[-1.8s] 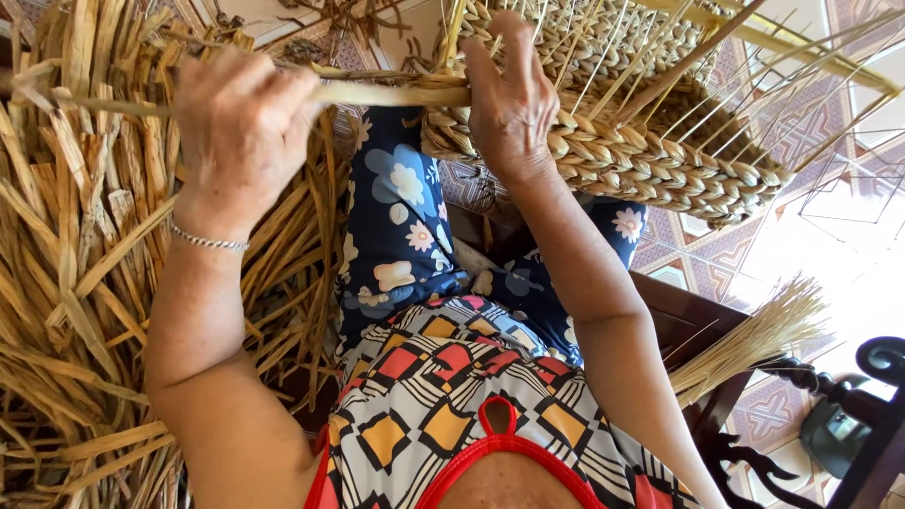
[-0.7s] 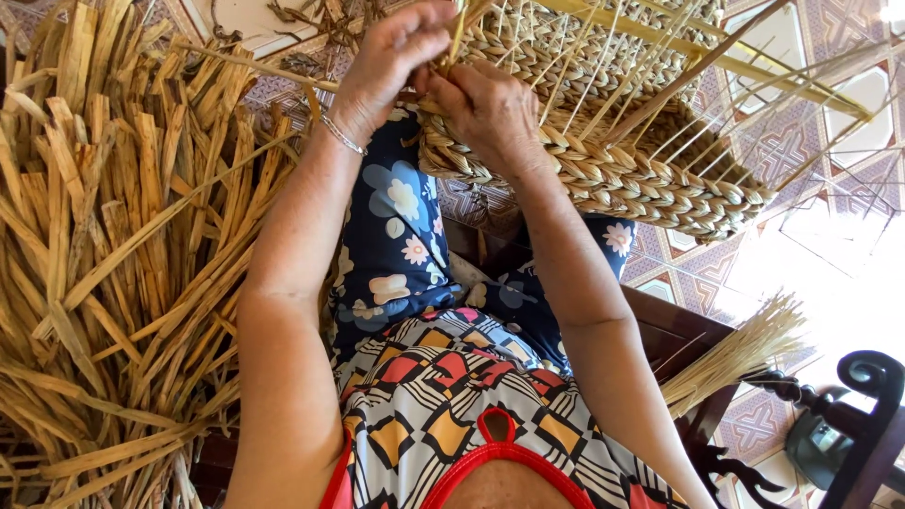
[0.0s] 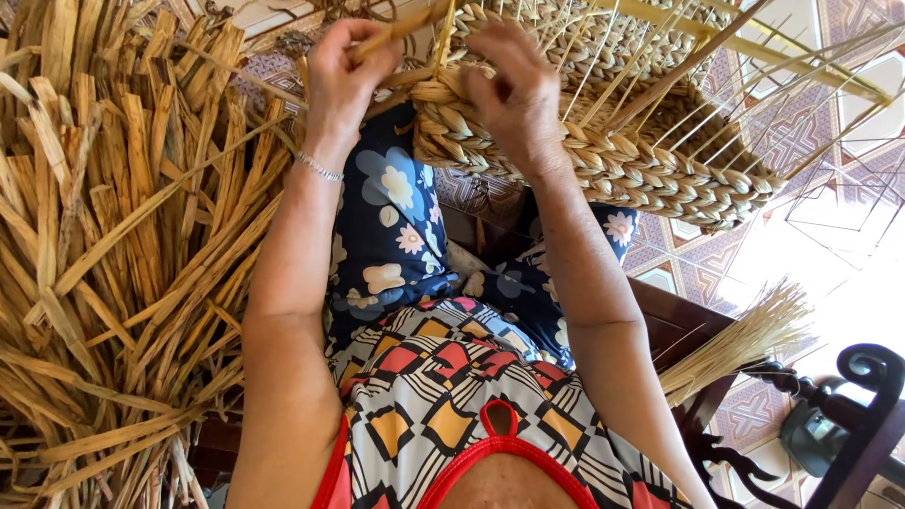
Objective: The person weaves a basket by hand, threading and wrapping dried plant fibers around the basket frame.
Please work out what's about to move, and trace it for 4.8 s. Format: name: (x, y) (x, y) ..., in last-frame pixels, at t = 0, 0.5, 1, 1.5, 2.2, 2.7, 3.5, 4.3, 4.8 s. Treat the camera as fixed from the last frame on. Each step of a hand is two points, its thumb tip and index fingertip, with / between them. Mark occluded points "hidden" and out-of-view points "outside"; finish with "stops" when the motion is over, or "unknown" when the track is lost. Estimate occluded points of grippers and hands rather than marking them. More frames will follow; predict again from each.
woven rectangular basket: (594, 106) (586, 109) (586, 107) (588, 107) (581, 101) (583, 94) (595, 97) (610, 100) (612, 101)
pale dried fiber strand: (396, 31) (377, 65) (341, 37) (527, 209) (504, 227) (514, 221) (503, 183) (503, 183) (539, 126)
tan dried fiber strand: (396, 82) (396, 82) (396, 82) (396, 82) (358, 27) (437, 16) (471, 28) (565, 151) (553, 192)
left hand: (381, 54)/(378, 36) (288, 9)/(324, 29) outside (448, 153)/(431, 117) (417, 50)/(423, 46) (426, 56)/(424, 42) (440, 42)/(444, 62) (470, 21)/(457, 9) (476, 50)/(473, 61)
right hand: (472, 62)/(477, 37) (438, 46)/(445, 62) (478, 58)/(468, 63) (459, 73)/(462, 82) (464, 83)/(466, 97) (469, 35)/(459, 23) (478, 56)/(494, 70) (585, 160)/(606, 162) (550, 125)/(551, 132)

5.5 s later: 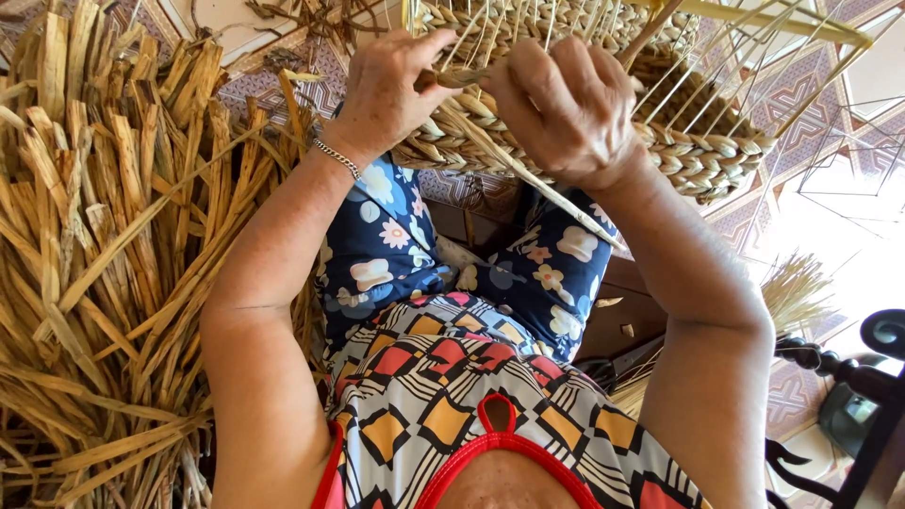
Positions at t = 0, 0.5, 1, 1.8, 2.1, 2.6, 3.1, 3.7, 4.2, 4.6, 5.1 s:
woven rectangular basket: (580, 82) (579, 84) (579, 85) (586, 87) (581, 87) (584, 90) (584, 92) (530, 92) (522, 92) (510, 91) (564, 96)
pale dried fiber strand: (516, 73) (529, 82) (562, 109) (531, 149) (531, 149) (531, 149) (478, 119) (497, 138) stops
tan dried fiber strand: (530, 177) (530, 177) (478, 149) (617, 102) (633, 98) (598, 97) (622, 116) hidden hidden hidden (605, 120)
long brown dried fiber strand: hidden hidden hidden hidden hidden hidden hidden hidden hidden (240, 104) (605, 75)
left hand: (456, 81)/(453, 40) (440, 89)/(444, 58) (436, 63)/(425, 64) (439, 92)/(458, 85) (467, 122)/(450, 106) (455, 99)/(459, 79) (441, 93)/(437, 97) (435, 57)/(420, 20) (192, 137)/(189, 124) (217, 99)/(223, 89) (393, 75)/(391, 56)
right hand: (510, 54)/(515, 56) (543, 66)/(564, 90) (482, 96)/(501, 99) (526, 62)/(538, 71) (538, 51)/(544, 72) (545, 79)/(547, 95) (474, 76)/(513, 85) (513, 109)/(534, 125) (513, 110)/(536, 126) (469, 100)/(470, 98) unknown

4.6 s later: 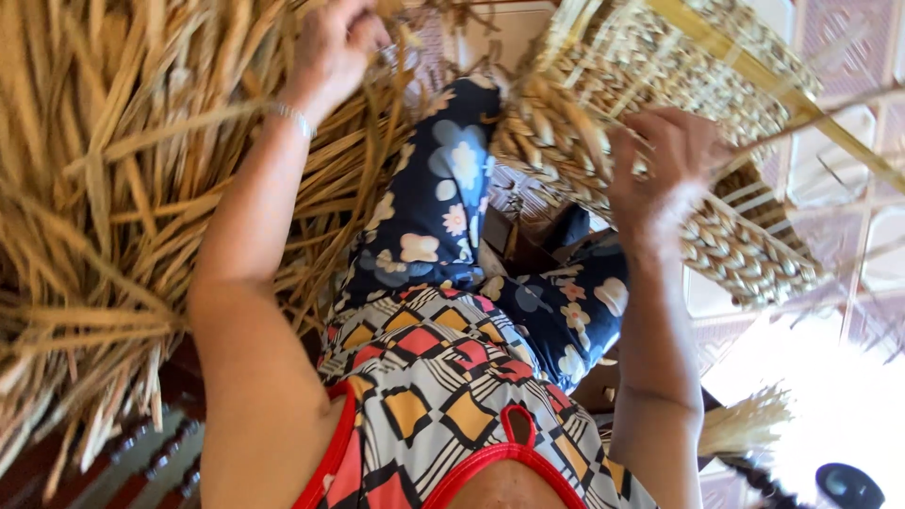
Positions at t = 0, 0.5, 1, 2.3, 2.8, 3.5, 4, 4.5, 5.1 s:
woven rectangular basket: (672, 134) (731, 161) (728, 154) (729, 156) (753, 157) (742, 155) (740, 158) (747, 159) (751, 163)
pale dried fiber strand: (587, 139) (587, 139) (587, 139) (635, 179) (688, 122) (671, 205) (671, 205) (672, 169) hidden
long brown dried fiber strand: (389, 35) (779, 158) (732, 186) (729, 191) (760, 172) (811, 139) (781, 194) (730, 183) (818, 207)
left hand: (371, 22)/(381, 15) (585, 75)/(591, 57) (609, 99)/(610, 86) (628, 79)/(638, 69) (621, 132)/(645, 116) (618, 149)/(610, 138) (633, 116)/(627, 119) (669, 90)/(734, 34) (641, 150)/(683, 129)

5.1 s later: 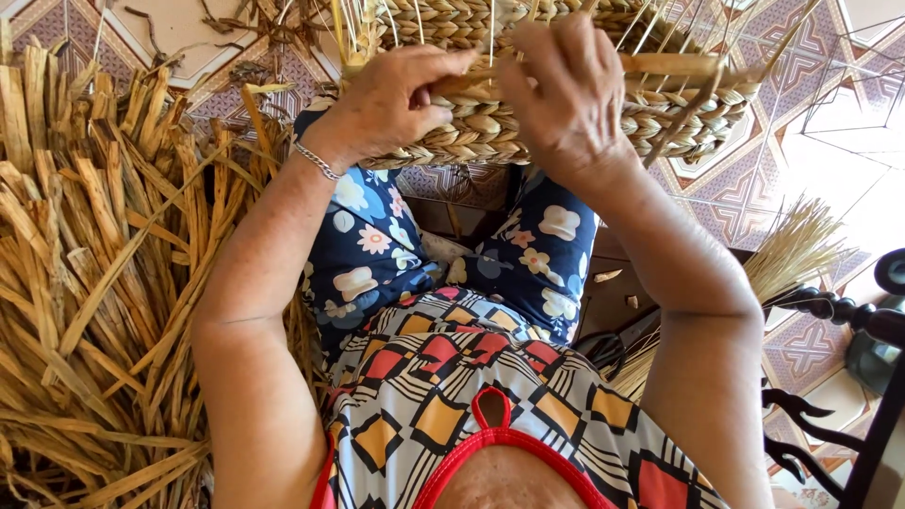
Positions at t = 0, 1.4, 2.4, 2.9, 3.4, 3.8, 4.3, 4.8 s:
woven rectangular basket: (540, 64) (541, 69) (546, 70) (543, 65) (543, 69) (559, 75) (550, 71) (546, 76)
long brown dried fiber strand: (629, 65) (609, 98) (555, 173) (527, 180) (533, 147) (552, 69) (591, 136) (584, 167)
left hand: (447, 108)/(468, 68) (463, 41)/outside (488, 88)/(488, 78) (466, 76)/(463, 78) (489, 50)/(497, 24) (488, 97)/(514, 77) (509, 86)/(503, 82) (504, 73)/(496, 49)
right hand: (516, 54)/(526, 69) (511, 136)/(551, 107) (562, 65)/(572, 79) (500, 75)/(533, 72) (535, 141)/(562, 133) (587, 57)/(590, 55) (568, 73)/(591, 75) (537, 96)/(573, 112)

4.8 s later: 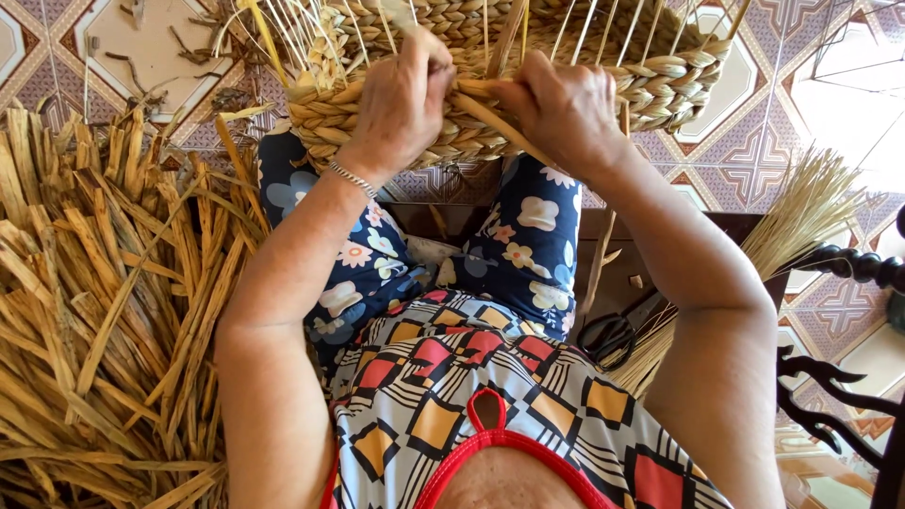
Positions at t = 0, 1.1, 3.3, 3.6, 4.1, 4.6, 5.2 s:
woven rectangular basket: (498, 64) (485, 67) (495, 74) (497, 75) (488, 76) (488, 72) (487, 82)
long brown dried fiber strand: (544, 153) (605, 114) stops
thick brown dried fiber stalk: (506, 35) hidden (510, 15) (505, 3) (527, 28) (511, 4) (536, 46)
left hand: (455, 67)/(441, 46) (516, 103)/(483, 80) (499, 52)/(488, 60) (489, 39)/(477, 25) (488, 76)/(484, 86) (481, 20)/(472, 51) (511, 49)/(481, 70)
right hand: (493, 85)/(534, 96) (550, 86)/(538, 52) unknown

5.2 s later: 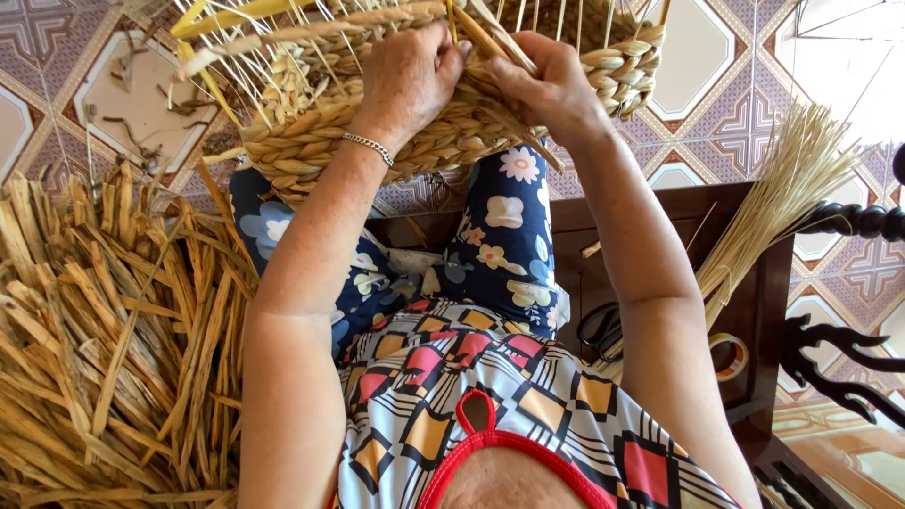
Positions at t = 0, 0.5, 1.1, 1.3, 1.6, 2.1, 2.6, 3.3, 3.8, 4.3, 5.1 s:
woven rectangular basket: (445, 82) (445, 79) (442, 80) (442, 77) (440, 80) (436, 81) (429, 82) (427, 88) (434, 80) stops
long brown dried fiber strand: (523, 134) (523, 134) (523, 134) (523, 134) (523, 134) (523, 134) (506, 113) (549, 159) (549, 159) (549, 159) (542, 77)
thick brown dried fiber stalk: (488, 40) (492, 33) (520, 57) (490, 50) (541, 85) (556, 90) (524, 80) (499, 71) (492, 66) (486, 77) hidden
left hand: (466, 45)/(441, 71) (464, 44)/(445, 45) (425, 12)/(424, 26) (441, 25)/(434, 41) (471, 58)/(448, 78) (459, 33)/(440, 32) (464, 57)/(452, 68) (501, 100)/(481, 82) (462, 90)/(457, 79) (463, 59)/(452, 36) (470, 52)/(482, 68)
right hand: (506, 50)/(498, 52) (545, 27)/(539, 69) (593, 66)/(568, 81) (525, 90)/(524, 90) (640, 73)/(623, 70) (690, 112)/(664, 123) (510, 95)/(499, 75) (512, 52)/(523, 47) (504, 74)/(514, 56) (479, 74)/(523, 73) (549, 92)/(565, 88)

